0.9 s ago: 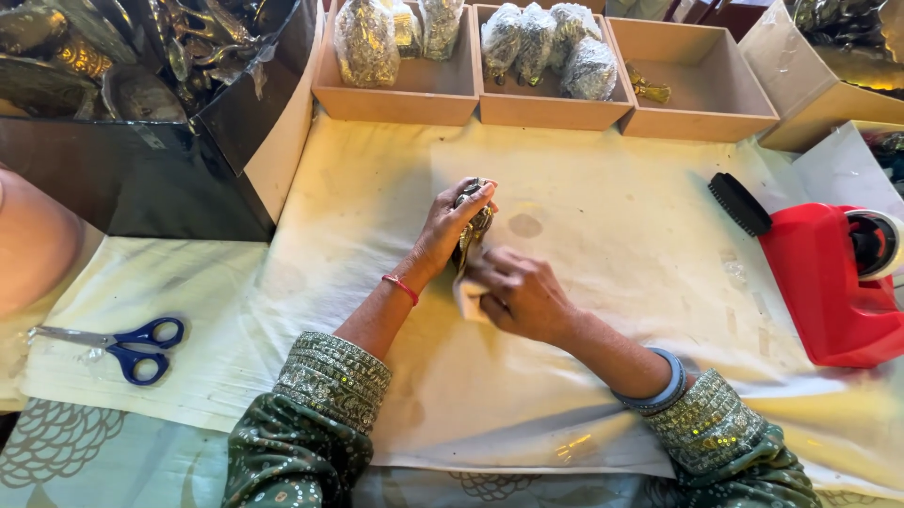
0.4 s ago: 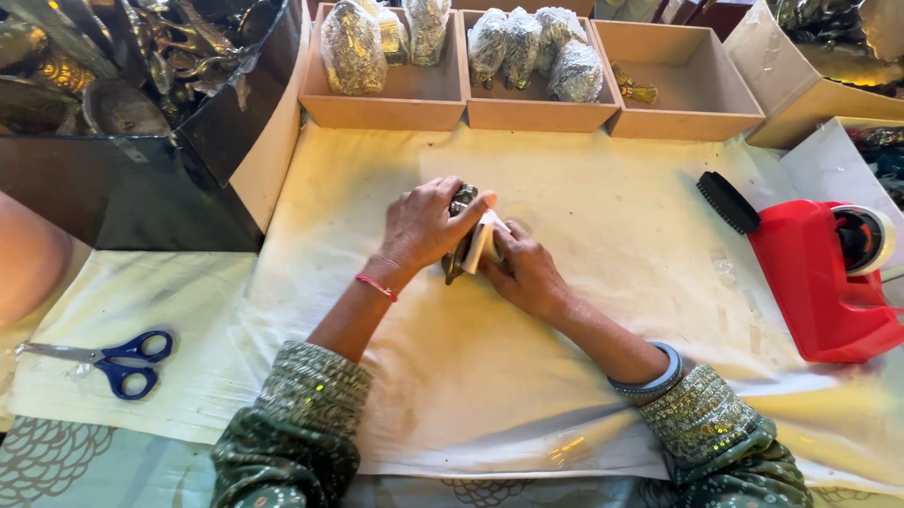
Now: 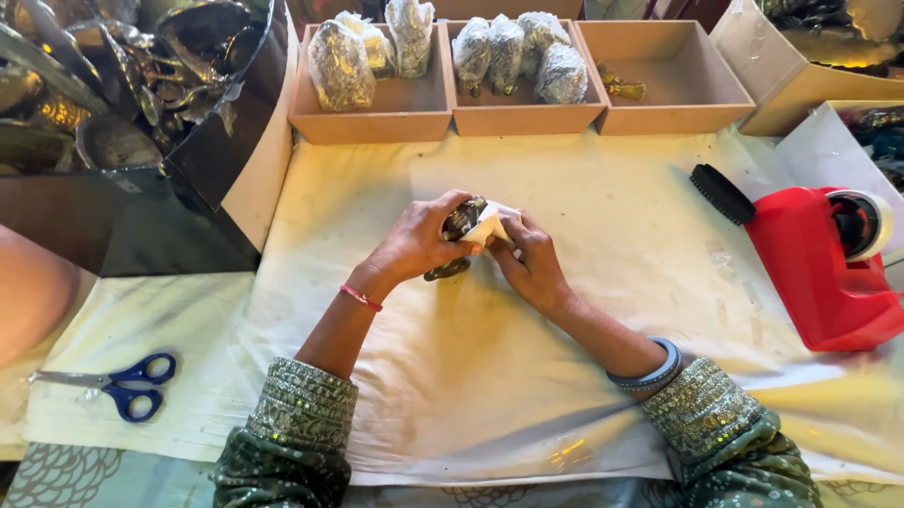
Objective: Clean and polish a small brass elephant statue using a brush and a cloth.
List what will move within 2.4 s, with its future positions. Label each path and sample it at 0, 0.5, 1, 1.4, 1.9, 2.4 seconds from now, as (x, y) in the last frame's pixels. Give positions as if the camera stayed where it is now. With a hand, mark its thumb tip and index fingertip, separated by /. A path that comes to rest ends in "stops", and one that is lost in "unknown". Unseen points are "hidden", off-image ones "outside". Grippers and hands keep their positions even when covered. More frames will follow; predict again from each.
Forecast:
small brass elephant statue: (458, 234) (480, 233) (479, 224) (458, 223) (463, 222) (460, 206)
small cream polishing cloth: (489, 224) (511, 228) (508, 202) (482, 227) (483, 238) (508, 221)
left hand: (480, 251)/(473, 199) (488, 264)/(501, 192) (493, 241)/(489, 180) (474, 208)/(459, 178) (476, 210)/(462, 175) (474, 196)/(456, 154)
right hand: (494, 240)/(489, 222) (511, 220)/(503, 222) (509, 223)/(501, 207) (496, 245)/(485, 221) (494, 256)/(492, 246) (510, 229)/(521, 226)

